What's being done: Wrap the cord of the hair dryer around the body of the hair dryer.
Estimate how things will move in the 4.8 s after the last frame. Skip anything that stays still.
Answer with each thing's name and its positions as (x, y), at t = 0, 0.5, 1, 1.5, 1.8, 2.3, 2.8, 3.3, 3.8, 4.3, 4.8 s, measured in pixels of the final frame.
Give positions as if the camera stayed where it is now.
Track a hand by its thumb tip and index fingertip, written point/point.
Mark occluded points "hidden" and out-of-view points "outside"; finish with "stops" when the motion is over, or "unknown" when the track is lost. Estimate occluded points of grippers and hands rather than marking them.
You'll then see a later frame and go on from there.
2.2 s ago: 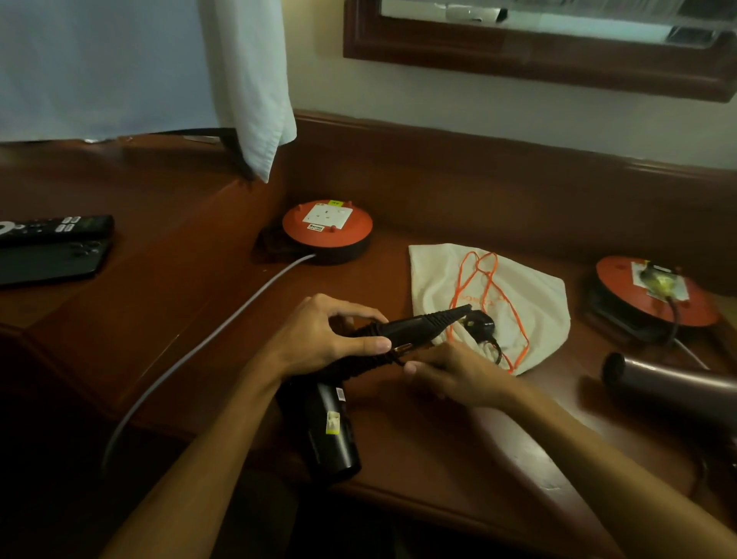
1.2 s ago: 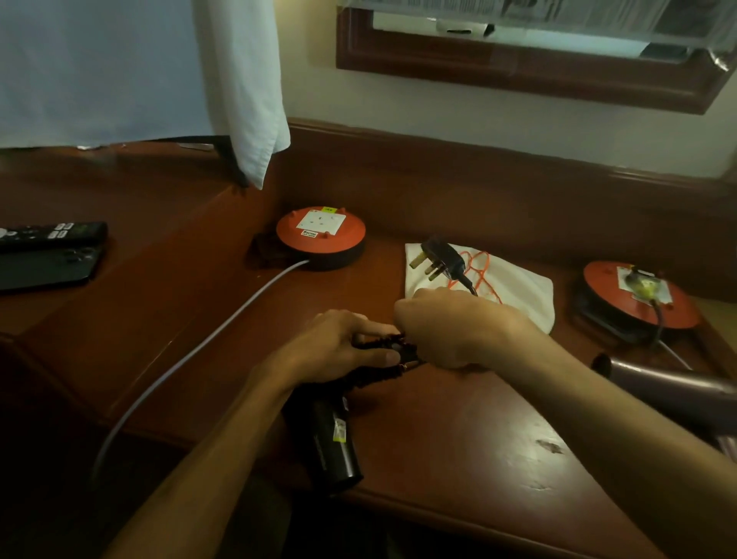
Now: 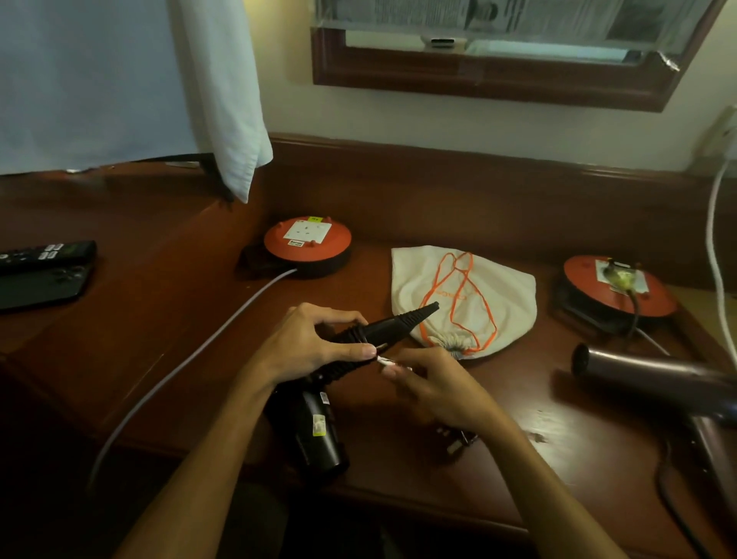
black hair dryer: (322, 383) (327, 378) (339, 391) (327, 388) (329, 379) (329, 370) (329, 366) (332, 366) (343, 360) (337, 368) (326, 364)
left hand: (376, 348)/(369, 331) (361, 316)/(371, 329) (376, 328)/(384, 334) (394, 334)/(382, 333) (397, 344)/(381, 311) (393, 334)/(369, 294) (393, 323)/(369, 289) (400, 322)/(376, 297) (410, 328)/(384, 311) (407, 371)/(398, 337) (348, 367)/(308, 310)
right hand: (383, 369)/(392, 385) (371, 339)/(381, 359) (386, 348)/(380, 355) (406, 344)/(383, 350) (380, 355)/(362, 360) (412, 326)/(410, 299) (414, 332)/(412, 309) (426, 344)/(422, 318) (427, 334)/(422, 319) (426, 365)/(430, 339) (400, 358)/(394, 330)

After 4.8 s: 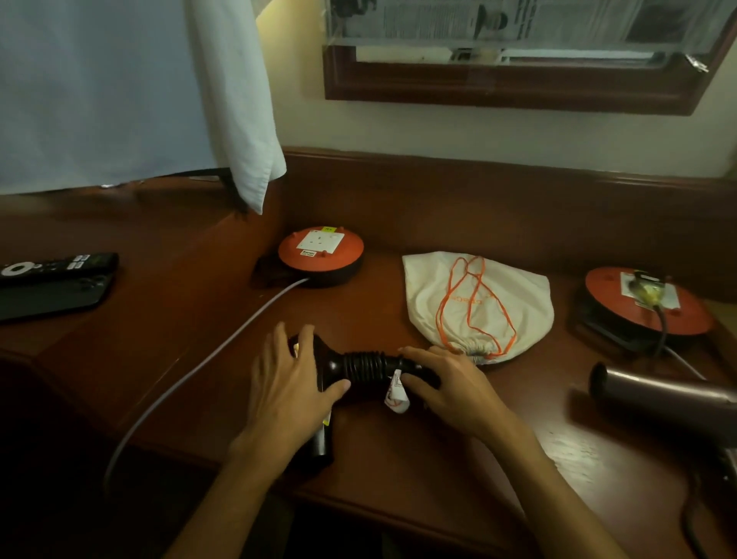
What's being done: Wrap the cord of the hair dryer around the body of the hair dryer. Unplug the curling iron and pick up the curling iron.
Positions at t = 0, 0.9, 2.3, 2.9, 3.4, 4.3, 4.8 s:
black hair dryer: (332, 375) (340, 330) (317, 307) stops
left hand: (350, 379)/(312, 320) (322, 314)/(321, 281) (469, 339)/(461, 325) (617, 317)/(594, 308) (672, 309)/(649, 277) (645, 314)/(611, 269) (645, 315)/(613, 269)
right hand: (403, 372)/(399, 343) (340, 344)/(351, 310) (498, 366)/(508, 345) (703, 317)/(695, 309) (679, 291)/(669, 286) (630, 280)/(668, 279) (632, 274)/(665, 280)

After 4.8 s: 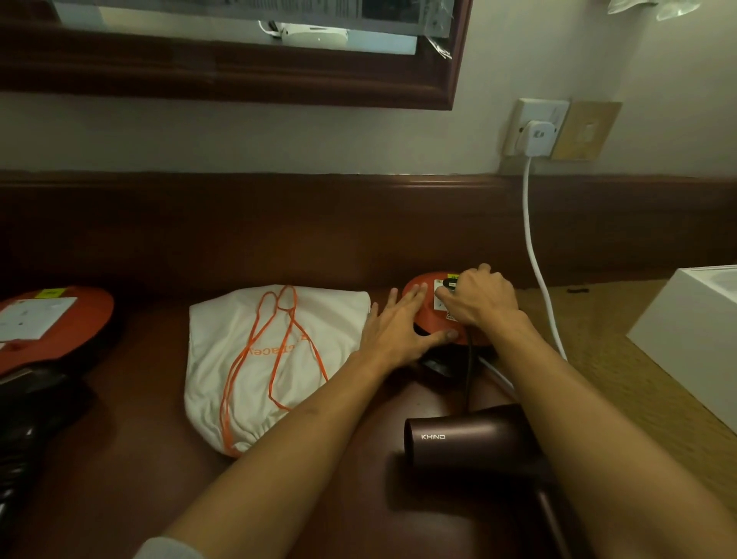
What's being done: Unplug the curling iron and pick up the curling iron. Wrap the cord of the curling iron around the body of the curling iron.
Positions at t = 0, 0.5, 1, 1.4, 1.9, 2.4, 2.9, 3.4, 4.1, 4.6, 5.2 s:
metallic purple hair dryer: (504, 444) (504, 444) (504, 444) (526, 436) (467, 429) (335, 486) (294, 473) (284, 479) (297, 482) (317, 478) (295, 503)
left hand: (454, 332)/(422, 282) (399, 327)/(386, 279) (393, 395)/(394, 346) (445, 473)/(453, 410) (419, 532)/(428, 426) (364, 528)/(372, 480) (285, 511)/(280, 465) (249, 524)/(264, 460) (302, 532)/(280, 475) (327, 533)/(316, 473) (293, 558)/(307, 480)
right hand: (438, 286)/(469, 284) (408, 305)/(426, 287) (405, 362)/(417, 325) (544, 544)/(577, 489) (526, 540)/(528, 524) outside/(400, 506) (474, 515)/(475, 522) outside/(267, 526) outside/(292, 515) outside outside

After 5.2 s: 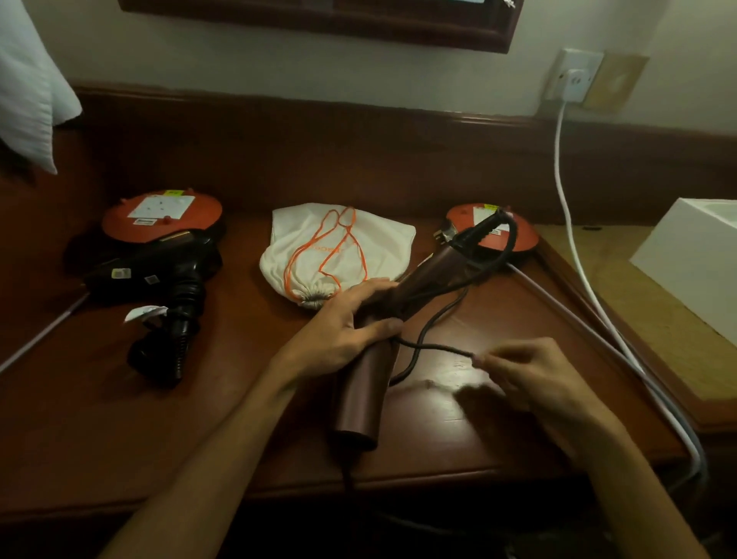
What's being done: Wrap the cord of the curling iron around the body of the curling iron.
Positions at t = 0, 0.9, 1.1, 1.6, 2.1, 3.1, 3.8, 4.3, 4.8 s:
metallic purple hair dryer: (380, 328) (392, 353) (386, 352) (376, 342) (379, 352) (384, 355) (374, 339) (366, 341) (369, 355)
left hand: (402, 321)/(406, 287) (434, 352)/(443, 323) (424, 350)/(439, 316) (402, 347)/(415, 302) (420, 356)/(424, 309) (423, 362)/(443, 310) (399, 341)/(419, 304) (394, 347)/(409, 305) (424, 357)/(427, 317)
right hand: (474, 365)/(475, 376) (444, 322)/(435, 336) (455, 362)/(451, 382) (428, 358)/(440, 377) (443, 322)/(464, 329) (495, 327)/(494, 332) (453, 377)/(424, 371) unknown

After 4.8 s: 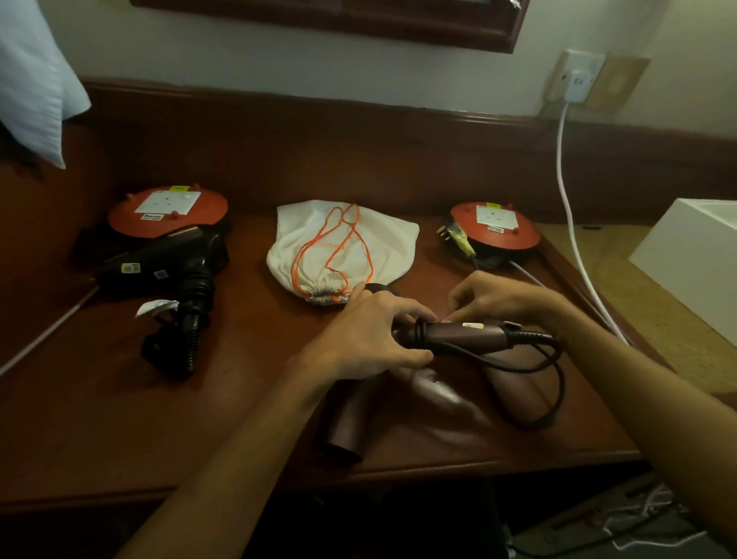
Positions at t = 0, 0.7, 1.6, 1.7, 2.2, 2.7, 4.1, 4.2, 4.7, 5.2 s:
metallic purple hair dryer: (380, 349) (378, 334) (374, 346) (371, 347) (378, 352) (371, 342) (365, 349) (364, 350) (350, 335) (353, 336)
left hand: (435, 350)/(436, 312) (426, 330)/(432, 296) (429, 344)/(427, 296) (429, 350)/(422, 298) (442, 346)/(436, 314) (422, 328)/(427, 293) (431, 347)/(432, 292) (428, 344)/(433, 313) (403, 324)/(407, 294) (413, 329)/(405, 293)
right hand: (444, 324)/(458, 327) (436, 318)/(437, 336) (445, 323)/(460, 324) (444, 325)/(454, 327) (431, 308)/(425, 314) (462, 365)/(427, 325) (423, 324)/(424, 340) (425, 333)/(431, 354) (434, 374)/(408, 330) (440, 363)/(424, 362)

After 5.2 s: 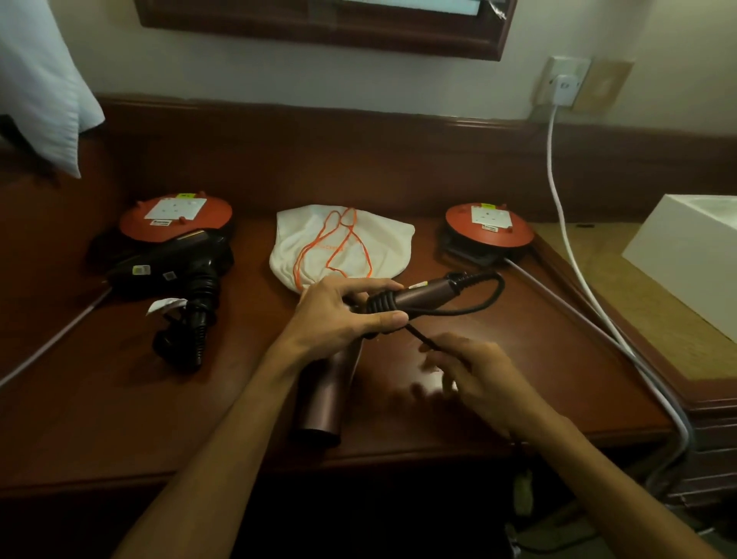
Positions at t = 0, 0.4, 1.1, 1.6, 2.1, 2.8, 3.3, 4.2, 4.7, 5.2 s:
metallic purple hair dryer: (351, 326) (357, 347) (373, 351) (365, 341) (362, 332) (363, 366) (356, 352) (351, 352) stops
left hand: (407, 318)/(400, 285) (417, 358)/(420, 314) (438, 356)/(443, 313) (432, 329)/(435, 304) (417, 313)/(417, 286) (433, 377)/(426, 324) (424, 333)/(408, 273) (428, 358)/(416, 319) (413, 335)/(406, 304) (421, 327)/(403, 287)
right hand: (435, 352)/(419, 351) (435, 356)/(447, 359) (440, 329)/(448, 345) (470, 328)/(463, 333) (427, 356)/(431, 367) (449, 349)/(457, 354) (421, 322)/(413, 333) (439, 364)/(427, 329) (452, 359)/(446, 337) (432, 359)/(443, 325)

